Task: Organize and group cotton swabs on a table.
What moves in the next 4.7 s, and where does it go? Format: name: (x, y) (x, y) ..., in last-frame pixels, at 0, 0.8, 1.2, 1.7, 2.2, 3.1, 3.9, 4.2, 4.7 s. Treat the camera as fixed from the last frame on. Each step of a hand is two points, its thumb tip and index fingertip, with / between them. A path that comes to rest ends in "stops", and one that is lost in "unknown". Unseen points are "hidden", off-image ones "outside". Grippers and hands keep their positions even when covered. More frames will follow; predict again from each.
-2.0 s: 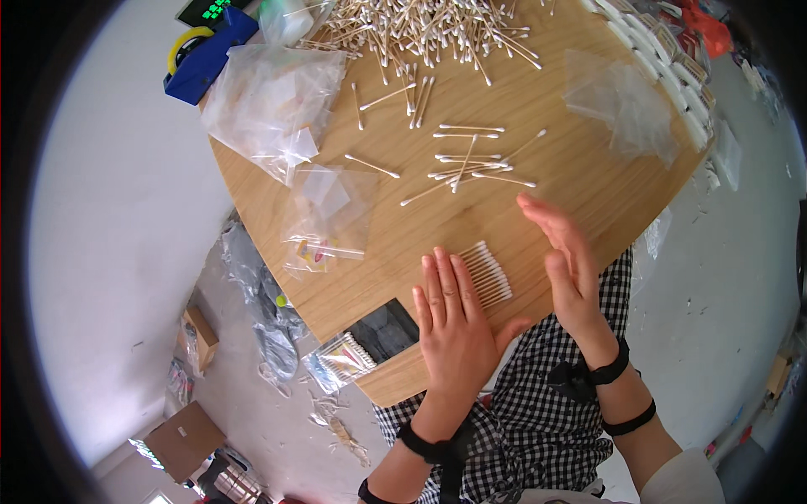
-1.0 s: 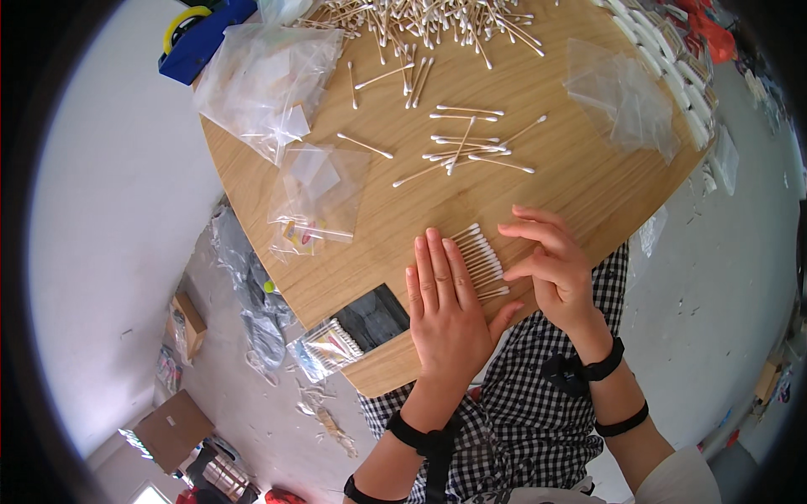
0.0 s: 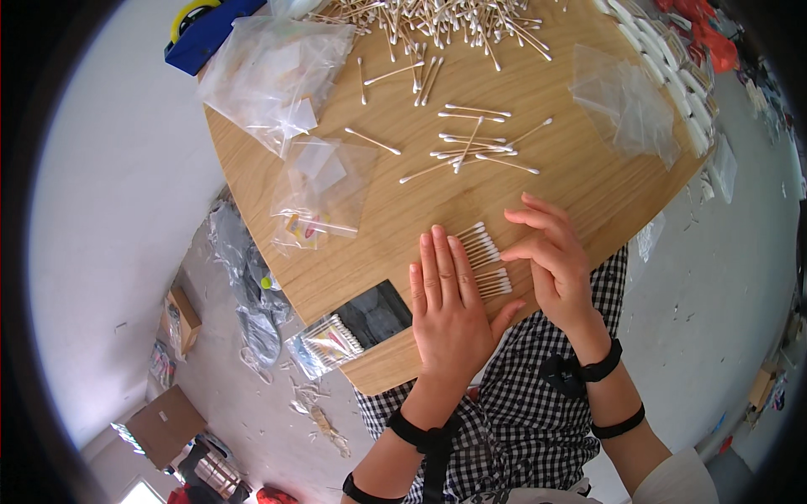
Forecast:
row of cotton swabs: (480, 262) (480, 265) (480, 266) (482, 268) (484, 274) (468, 289) (438, 303) (433, 296) (433, 296)
small bunch of cotton swabs: hidden hidden hidden (471, 232) (458, 232) (462, 209) stops
right hand: (530, 248)/(512, 255) (522, 248)/(504, 247) (518, 245)/(502, 241) (514, 246)/(499, 240) (485, 224)/(482, 223) (491, 265)/(488, 218) (449, 253)/(425, 205) (493, 231)/(486, 175) (499, 238)/(492, 191)

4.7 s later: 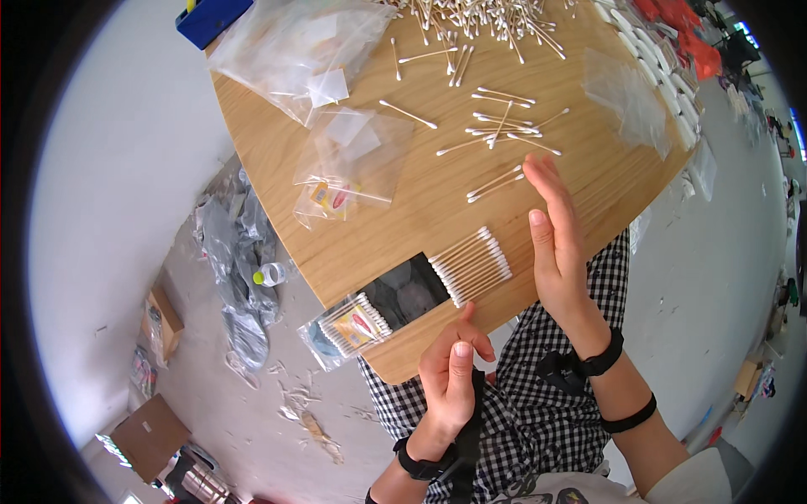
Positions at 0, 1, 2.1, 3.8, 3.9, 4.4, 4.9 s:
row of cotton swabs: (470, 267) (449, 275) (375, 309) hidden hidden hidden hidden
loose bunch of cotton swabs: (502, 126) (502, 126) (502, 126) (505, 132) (502, 133) (481, 168) (503, 194)
small bunch of cotton swabs: (496, 184) (496, 184) (496, 184) (493, 175) (484, 175) (490, 224) hidden
clear labeled packet of cotton swabs: (347, 330) (347, 330) (374, 314) (344, 331) stops
left hand: (456, 340)/(484, 349) (453, 342)/(483, 356) (322, 289)/(348, 303) (482, 197)/(476, 143) (472, 191)/(468, 162) (474, 239)/(474, 233) (535, 240)/(475, 180)
right hand: (535, 210)/(529, 165) (456, 230)/(432, 180) (383, 260)/(355, 215) (523, 155)/(508, 101) (526, 145)/(513, 118) (513, 159)/(510, 152) (547, 192)/(534, 169)

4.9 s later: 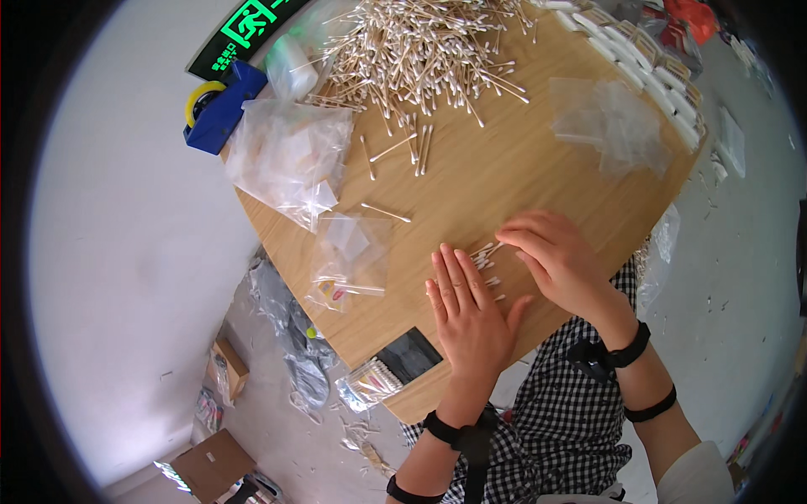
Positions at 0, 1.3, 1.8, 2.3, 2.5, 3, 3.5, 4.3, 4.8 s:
loose bunch of cotton swabs: (483, 262) (481, 267) (474, 299) (474, 299) (469, 303) (467, 309) (475, 305) (484, 300) hidden
left hand: (526, 295)/(458, 253) (520, 286)/(447, 243) (420, 338)/(383, 299) (401, 343)/(381, 288) (415, 347)/(397, 285) (424, 357)/(394, 295) unknown
right hand: (525, 253)/(506, 236) (526, 256)/(516, 247) (528, 268)/(516, 228) (523, 278)/(507, 232) (512, 289)/(491, 240) (553, 262)/(503, 230) (530, 293)/(525, 307) (514, 303)/(516, 300) (671, 251)/(661, 241)

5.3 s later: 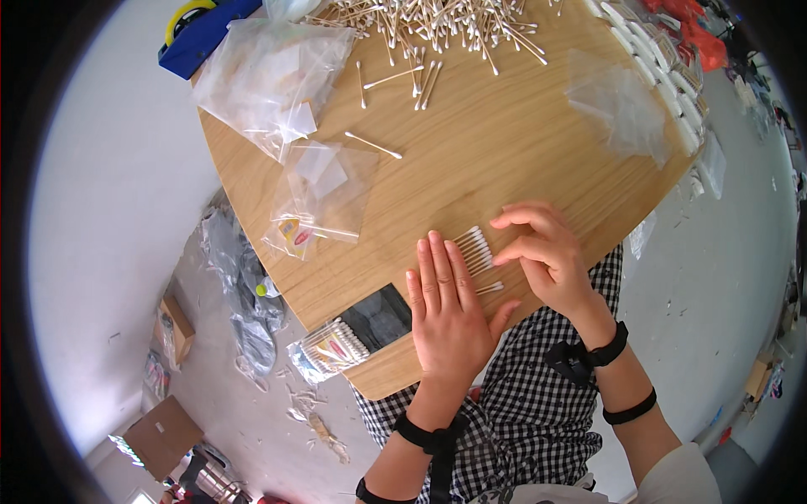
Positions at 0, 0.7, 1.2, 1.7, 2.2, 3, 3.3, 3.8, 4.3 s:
loose bunch of cotton swabs: hidden (474, 263) (474, 262) (476, 265) (476, 265) (458, 274) (457, 275) (449, 284) (447, 285)
single cotton swab: (373, 145) (373, 145) (373, 145) (373, 145) (373, 145) (424, 218) (445, 248) hidden hidden
right hand: (518, 249)/(506, 261) (517, 247)/(500, 251) (515, 246)/(499, 247) (511, 243)/(494, 239) (508, 238)/(487, 221) (486, 215)/(479, 214) (474, 226)/(478, 224) (445, 236)/(445, 195) (454, 238)/(432, 193)

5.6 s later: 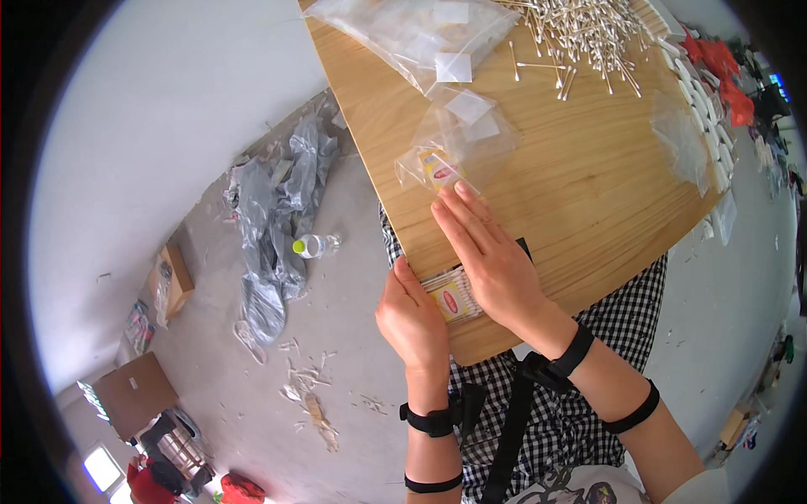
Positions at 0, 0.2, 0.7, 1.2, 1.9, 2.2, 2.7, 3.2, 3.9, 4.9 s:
left hand: (399, 260)/(416, 277) (404, 261)/(414, 277) (397, 261)/(412, 284) (398, 261)/(413, 281) (384, 293)/(399, 290) (387, 291)/(403, 289) (386, 288)/(402, 288) stops
right hand: (466, 248)/(442, 202) (435, 263)/(428, 210) (502, 239)/(478, 191) (480, 253)/(461, 209) (491, 265)/(487, 261) (492, 265)/(487, 261) (490, 264)/(486, 262) (488, 265)/(487, 262) (492, 267)/(492, 262) (483, 267)/(485, 264)

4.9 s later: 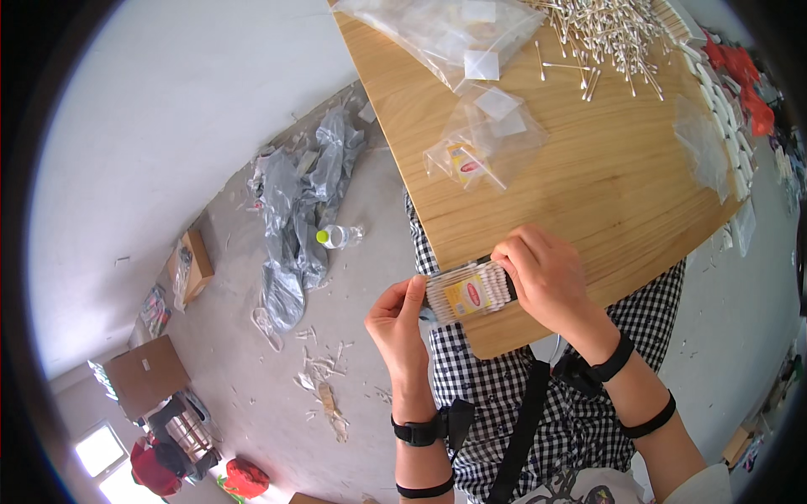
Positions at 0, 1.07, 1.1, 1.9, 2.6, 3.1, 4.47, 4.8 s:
single cotton swab: hidden (485, 260) (485, 260) (507, 246) (504, 255) stops
right hand: (506, 261)/(509, 258) (513, 263)/(503, 255) (514, 264)/(504, 256) (546, 249)/(542, 243) (545, 254)/(534, 248) (541, 251)/(533, 246) stops

